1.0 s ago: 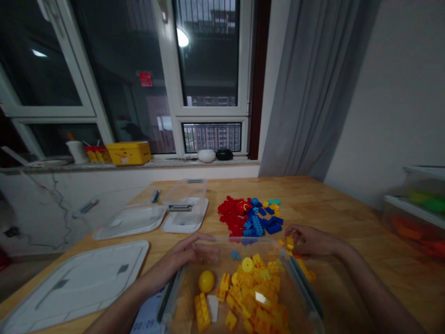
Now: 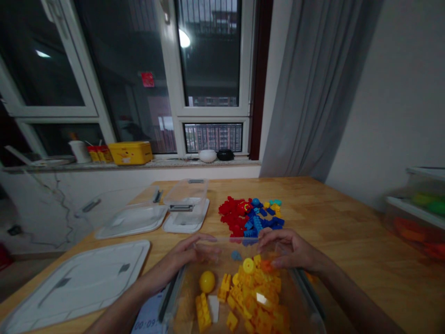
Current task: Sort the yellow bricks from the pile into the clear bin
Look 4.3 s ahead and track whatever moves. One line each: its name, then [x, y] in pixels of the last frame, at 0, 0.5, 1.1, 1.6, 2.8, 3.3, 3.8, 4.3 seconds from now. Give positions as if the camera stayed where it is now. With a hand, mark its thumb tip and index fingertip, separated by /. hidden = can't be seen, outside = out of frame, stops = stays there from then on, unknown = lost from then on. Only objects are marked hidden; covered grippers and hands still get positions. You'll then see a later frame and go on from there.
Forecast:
small orange brick: [267, 266] [262, 302] stops
chunky yellow brick: hidden [288, 245] [288, 245] [286, 243] [271, 241] [258, 264] stops
right hand: [275, 269]/[262, 250] [284, 213]/[283, 209] [285, 235]/[285, 236] [283, 232]/[284, 236] [273, 230]/[268, 230] [268, 232]/[264, 229] [278, 231]/[280, 236] [281, 239]/[285, 246]

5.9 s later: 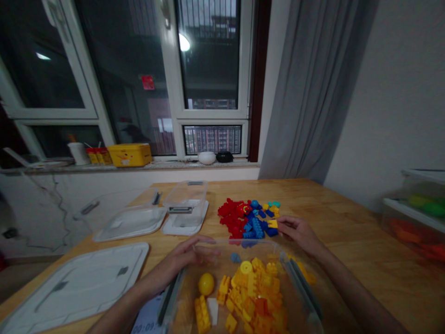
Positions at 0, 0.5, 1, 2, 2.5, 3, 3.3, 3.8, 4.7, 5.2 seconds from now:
long yellow brick: [273, 224] [271, 249] [264, 265] [264, 265] [264, 265] [264, 265] [264, 265] [264, 265] [264, 265] hidden
yellow studded brick: hidden hidden hidden hidden hidden hidden hidden hidden [284, 245] [285, 232]
right hand: [274, 225]/[273, 229] [267, 243]/[264, 242] [269, 231]/[266, 234] [280, 250]/[281, 254] [284, 261]/[277, 256] [279, 251]/[273, 250] [278, 251]/[273, 253] unknown

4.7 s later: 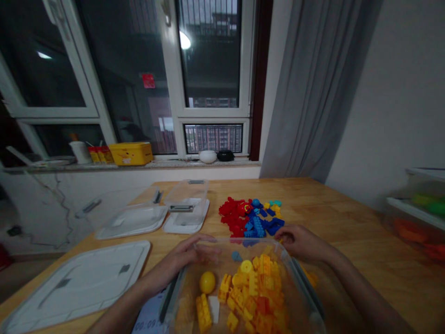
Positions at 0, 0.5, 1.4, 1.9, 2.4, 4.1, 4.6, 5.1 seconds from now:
yellow studded brick: [286, 244] [287, 231] [273, 269] hidden hidden hidden hidden hidden
right hand: [283, 245]/[274, 239] [286, 225]/[280, 217] [283, 221]/[276, 214] unknown

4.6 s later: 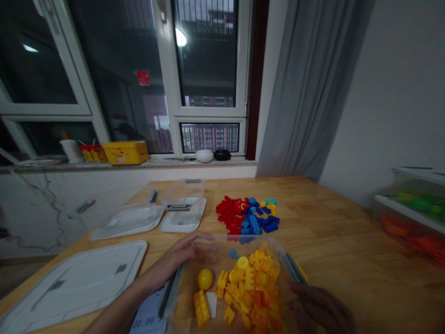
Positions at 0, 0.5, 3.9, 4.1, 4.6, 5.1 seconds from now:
long flat yellow brick: [303, 275] [304, 274] [275, 312] stops

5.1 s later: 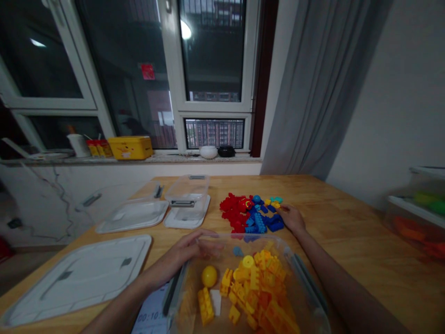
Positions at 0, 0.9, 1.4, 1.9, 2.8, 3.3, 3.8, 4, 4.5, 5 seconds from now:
small yellow block: [277, 206] [276, 205] [275, 205] [270, 187] [238, 317] hidden hidden hidden hidden hidden
thin yellow brick: hidden hidden hidden hidden hidden hidden [278, 211] [278, 211] [278, 211] [281, 191]
right hand: [277, 208]/[278, 206] [275, 208]/[276, 206] [274, 207]/[277, 206] [270, 187]/[273, 185] [250, 243]/[244, 238] [266, 189]/[265, 194] [282, 205]/[283, 208] [282, 209]/[283, 212] [282, 211]/[282, 213] [287, 192]/[286, 196]

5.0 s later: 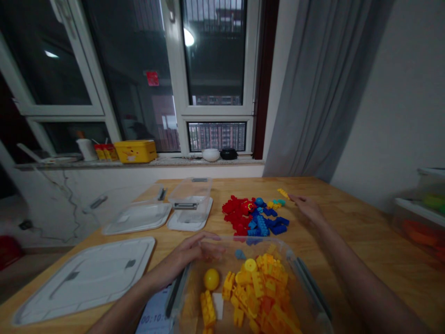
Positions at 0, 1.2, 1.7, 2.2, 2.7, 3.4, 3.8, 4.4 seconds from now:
clear plastic bin: [247, 289] [246, 289] [246, 289] [247, 290] [247, 289] [244, 296] [241, 301] [237, 302]
stepped yellow brick: hidden hidden hidden hidden [268, 233] [269, 233] [269, 256] [258, 287]
left hand: [208, 250]/[220, 241] [208, 250]/[220, 241] [208, 253]/[220, 240] [208, 252]/[219, 241] [207, 252]/[219, 241] [203, 265]/[222, 250] [198, 274]/[224, 256] [196, 279]/[224, 261]
right hand: [290, 194]/[289, 198] [248, 232]/[245, 233] [256, 219]/[261, 224] [272, 249]/[274, 247] [274, 246]/[272, 248] [266, 228]/[264, 227] [265, 253]/[257, 245] [267, 257]/[252, 243]

